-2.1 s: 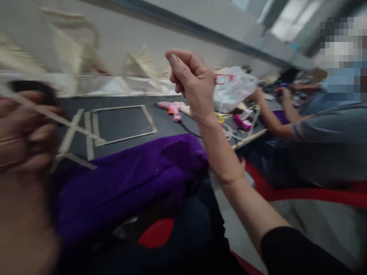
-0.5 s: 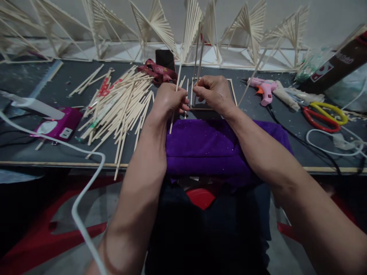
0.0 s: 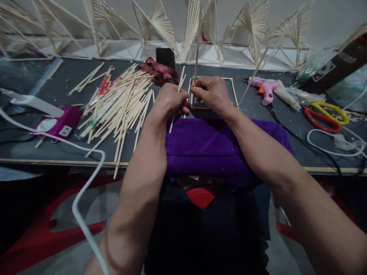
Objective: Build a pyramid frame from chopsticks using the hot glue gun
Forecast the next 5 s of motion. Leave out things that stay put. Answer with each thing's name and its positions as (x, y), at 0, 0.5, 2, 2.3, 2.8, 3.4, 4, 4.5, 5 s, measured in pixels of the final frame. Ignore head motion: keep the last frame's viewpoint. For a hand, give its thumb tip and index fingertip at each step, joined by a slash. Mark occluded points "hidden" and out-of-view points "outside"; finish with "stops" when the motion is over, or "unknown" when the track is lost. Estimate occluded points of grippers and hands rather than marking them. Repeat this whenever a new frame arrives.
wooden chopstick: (197, 61) (195, 62) (194, 65) (194, 65) (194, 65) (195, 65) (191, 66) (183, 65) hidden
wooden chopstick: (177, 99) (177, 99) (177, 100) (177, 100) (178, 100) (176, 100) (174, 98) (170, 92) (174, 95)
left hand: (189, 97)/(191, 98) (189, 98)/(190, 98) (189, 98)/(191, 99) (188, 97)/(190, 99) (189, 97)/(191, 100) (188, 96)/(189, 98) (185, 94)/(187, 97) (181, 88)/(185, 86) (182, 89)/(186, 89)
right hand: (189, 89)/(194, 94) (189, 90)/(193, 94) (188, 88)/(191, 95) (190, 89)/(191, 95) (190, 89)/(191, 96) (192, 90)/(190, 96) (189, 91)/(189, 94) (197, 76)/(199, 87) (199, 88)/(198, 93)

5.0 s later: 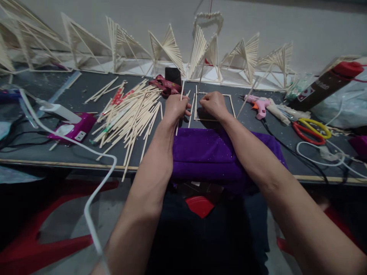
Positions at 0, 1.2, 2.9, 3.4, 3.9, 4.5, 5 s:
wooden chopstick: hidden (202, 79) (201, 81) (206, 86) stops
left hand: (187, 102)/(191, 103) (175, 111)/(174, 109) (191, 119)/(194, 117) (192, 120)/(195, 116) (192, 120)/(197, 118) stops
right hand: (202, 102)/(201, 106) (198, 101)/(197, 100) (194, 104)/(195, 103) (197, 106)/(196, 105) (196, 105)/(197, 110) (193, 105)/(197, 113) (197, 106)/(196, 111)

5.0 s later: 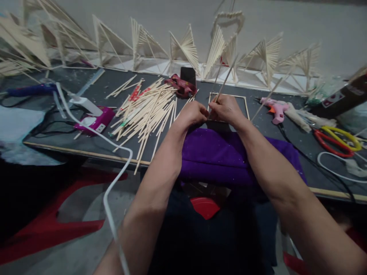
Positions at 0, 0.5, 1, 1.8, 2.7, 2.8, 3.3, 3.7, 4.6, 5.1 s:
left hand: (203, 121)/(208, 119) (203, 121)/(208, 118) (203, 120)/(207, 117) (203, 119)/(207, 118) (203, 119)/(205, 120) (204, 114)/(203, 115) (219, 92)/(222, 88) (209, 104)/(209, 103) (203, 119)/(204, 118) (203, 118)/(205, 118)

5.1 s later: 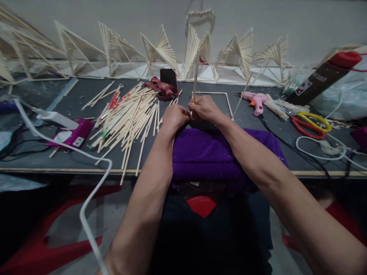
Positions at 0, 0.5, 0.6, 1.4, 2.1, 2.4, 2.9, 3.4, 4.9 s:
pink hot glue gun: (257, 100) (257, 100) (257, 100) (257, 100) (257, 100) (257, 100) (257, 100) (257, 100) (273, 85)
left hand: (187, 119)/(189, 119) (187, 120)/(190, 119) (186, 118)/(189, 118) (193, 97)/(195, 93) (189, 119)/(189, 121) (191, 119)/(190, 121) (189, 120)/(189, 121) (194, 101)/(198, 95) (199, 100)/(197, 103)
right hand: (190, 104)/(189, 112) (189, 105)/(190, 114) (189, 106)/(192, 113) (190, 108)/(188, 114) (189, 107)/(191, 115) (190, 107)/(190, 115) (190, 108)/(191, 118) (193, 109)/(191, 115) (268, 93)/(267, 99)

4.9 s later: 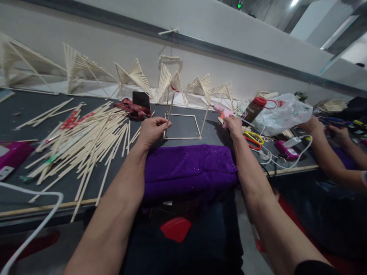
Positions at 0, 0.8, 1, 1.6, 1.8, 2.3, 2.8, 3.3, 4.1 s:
pink hot glue gun: (226, 115) (191, 134) (187, 135) (182, 136) (181, 136) (183, 136) (182, 136) stops
right hand: (223, 120)/(223, 124) (193, 146)/(194, 136) (190, 147)/(190, 135) (184, 144)/(186, 140) (184, 143)/(186, 138) (186, 144)/(189, 141) stops

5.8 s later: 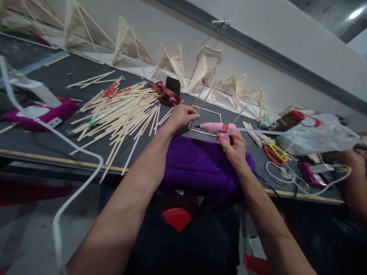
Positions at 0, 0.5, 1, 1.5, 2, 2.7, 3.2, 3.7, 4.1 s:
pink hot glue gun: (221, 129) (281, 115) (238, 123) (233, 128) stops
wooden chopstick: (202, 105) (201, 103) (200, 103) (201, 105) (197, 105) (198, 105) (194, 105) stops
left hand: (197, 117)/(197, 119) (197, 116)/(195, 119) (197, 116)/(196, 119) (197, 117)/(197, 118) (191, 123)/(192, 124) stops
right hand: (220, 137)/(221, 135) (279, 121)/(270, 129) (234, 124)/(235, 127) (230, 128)/(228, 129) (195, 129)/(194, 131) (193, 129)/(192, 129) (193, 129)/(191, 130) (193, 129)/(191, 131) (193, 129)/(190, 128)

